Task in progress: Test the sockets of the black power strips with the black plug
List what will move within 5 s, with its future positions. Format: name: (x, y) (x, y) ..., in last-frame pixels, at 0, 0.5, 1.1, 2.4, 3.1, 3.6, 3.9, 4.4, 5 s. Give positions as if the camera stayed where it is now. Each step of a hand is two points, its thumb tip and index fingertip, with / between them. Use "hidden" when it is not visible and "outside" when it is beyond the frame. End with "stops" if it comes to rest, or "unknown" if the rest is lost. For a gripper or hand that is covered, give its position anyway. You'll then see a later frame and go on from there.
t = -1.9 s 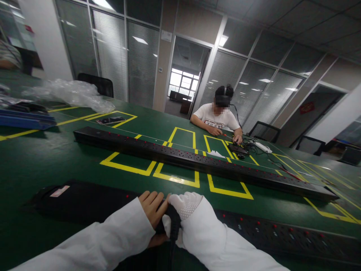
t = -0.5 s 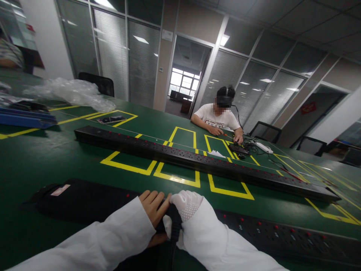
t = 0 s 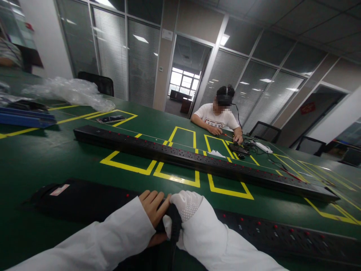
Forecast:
black plug with cable: (174, 216) (175, 215) (175, 217) (206, 207) (194, 225) (193, 224) (172, 223) (171, 219) (170, 219)
long black power strip with label: (184, 220) (184, 219) (184, 219) (188, 220) (188, 221) (188, 221) (175, 220) (171, 219) (171, 219)
left hand: (157, 222)/(171, 195) (160, 222)/(171, 196) (168, 227)/(172, 199) (166, 229)/(174, 195) (187, 237)/(189, 199) (188, 236)/(190, 199) (154, 229)/(175, 199) (152, 230)/(171, 199) (152, 228)/(171, 199)
right hand: (167, 216)/(170, 202) (168, 215)/(170, 202) (167, 217)/(170, 203) (202, 196)/(197, 196) (188, 213)/(194, 211) (186, 217)/(192, 213) (169, 225)/(173, 208) (166, 227)/(165, 208) (164, 226)/(166, 209)

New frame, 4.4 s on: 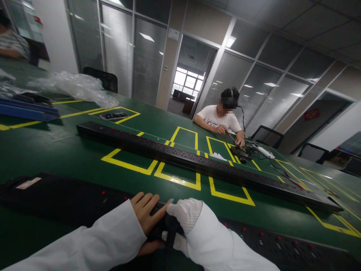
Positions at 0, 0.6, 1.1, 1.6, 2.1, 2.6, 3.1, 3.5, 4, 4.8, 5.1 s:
left hand: (150, 233)/(171, 202) (150, 230)/(171, 201) (148, 228)/(166, 203) (147, 230)/(166, 203) (148, 227)/(165, 204) (148, 226)/(165, 205) (147, 226)/(164, 206) (145, 226)/(164, 205) (145, 227)/(164, 206) (148, 227)/(163, 205) (157, 233)/(162, 206)

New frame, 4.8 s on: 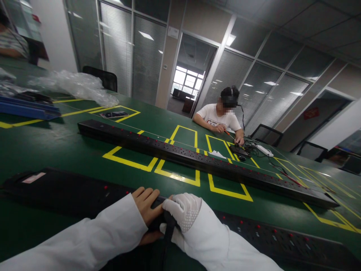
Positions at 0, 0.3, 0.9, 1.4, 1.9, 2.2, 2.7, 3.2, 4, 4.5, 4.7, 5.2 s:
black plug with cable: (169, 219) (169, 218) (171, 217) (168, 224) (168, 223) (168, 223) (168, 224) (167, 224) (201, 205) (197, 209) (193, 218) (198, 217)
left hand: (149, 221)/(164, 201) (157, 227)/(163, 201) (149, 222)/(162, 202) (160, 228)/(167, 197) (158, 227)/(168, 198) (158, 226)/(167, 198) (162, 226)/(168, 197) (160, 228)/(167, 197) (152, 223)/(172, 196) (164, 233)/(172, 194) (172, 223)/(182, 196) (180, 224)/(182, 205)
right hand: (163, 224)/(162, 207) (163, 224)/(163, 206) (163, 224)/(163, 205) (163, 233)/(166, 212) (164, 233)/(163, 208) (165, 229)/(163, 207) (163, 234)/(163, 205) (161, 235)/(162, 205) (197, 190)/(194, 202) (191, 195)/(194, 202) (190, 206)/(193, 206) (190, 206)/(184, 190)

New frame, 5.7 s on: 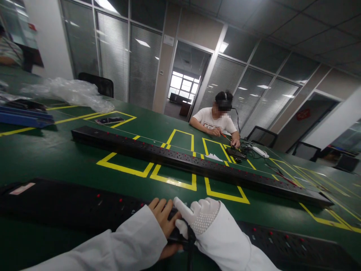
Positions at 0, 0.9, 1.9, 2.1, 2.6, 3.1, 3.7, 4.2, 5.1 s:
left hand: (178, 240)/(183, 208) (180, 247)/(183, 206) (182, 245)/(178, 214) (178, 245)/(179, 212) (178, 242)/(185, 207) (180, 245)/(183, 208) (179, 245)/(181, 210) stops
right hand: (179, 219)/(177, 198) (177, 220)/(177, 200) (179, 224)/(181, 207) (179, 224)/(180, 207) (179, 224)/(181, 208) (180, 223)/(181, 207) (180, 222)/(182, 207) (180, 220)/(178, 205) (182, 224)/(179, 207)

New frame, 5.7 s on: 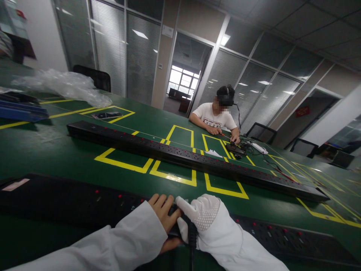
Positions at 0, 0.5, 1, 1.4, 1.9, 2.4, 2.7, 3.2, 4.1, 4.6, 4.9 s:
left hand: (175, 234)/(184, 203) (181, 239)/(182, 205) (174, 235)/(182, 205) (182, 241)/(181, 206) (176, 235)/(183, 204) (177, 236)/(183, 202) (183, 240)/(181, 208) stops

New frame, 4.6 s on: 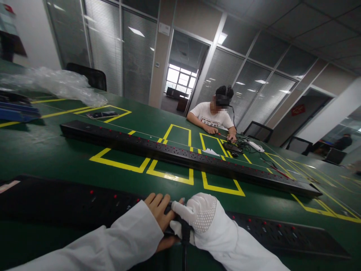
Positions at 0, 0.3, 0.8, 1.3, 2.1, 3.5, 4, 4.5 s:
black plug with cable: (184, 225) (184, 225) (183, 226) (187, 217) (226, 201) (191, 207) (183, 215) (179, 227)
long black power strip with label: (159, 218) (159, 219) (159, 219) (159, 219) (163, 218) (133, 213) stops
left hand: (179, 238)/(183, 200) (178, 238)/(182, 201) (174, 238)/(182, 201) (178, 238)/(176, 208) (176, 239)/(182, 199) (165, 242)/(177, 200) (175, 246)/(176, 200) (175, 240)/(178, 199)
right hand: (174, 220)/(177, 204) (175, 220)/(174, 204) (173, 222)/(174, 206) (177, 217)/(173, 202) (221, 189)/(217, 189) (182, 196)/(183, 198) (176, 207)/(182, 199) (176, 215)/(181, 213)

